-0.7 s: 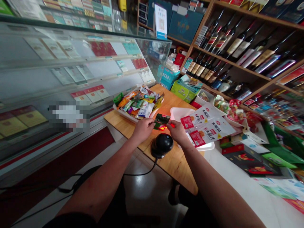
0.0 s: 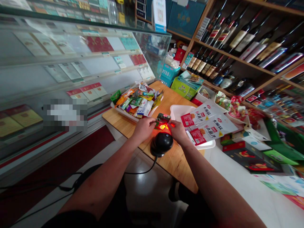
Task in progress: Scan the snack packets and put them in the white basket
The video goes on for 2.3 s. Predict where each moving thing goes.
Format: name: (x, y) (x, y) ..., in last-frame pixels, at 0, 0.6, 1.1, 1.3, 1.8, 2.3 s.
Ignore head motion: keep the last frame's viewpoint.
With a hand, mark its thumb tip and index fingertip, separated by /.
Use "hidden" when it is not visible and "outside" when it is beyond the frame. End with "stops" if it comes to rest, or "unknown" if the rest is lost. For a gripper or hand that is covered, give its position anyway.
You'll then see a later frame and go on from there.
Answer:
small dark green snack packet: (163, 121) (165, 121) (169, 119) (176, 121) (186, 127) hidden
left hand: (156, 123)/(158, 124) (158, 123)/(160, 124) (165, 124)/(164, 120) (170, 124)/(170, 119) (172, 123)/(172, 120) (151, 116)/(149, 111)
right hand: (168, 125)/(167, 126) (170, 123)/(169, 126) (176, 122)/(174, 122) (182, 124)/(180, 123) (195, 125)/(194, 124) (179, 122)/(177, 122)

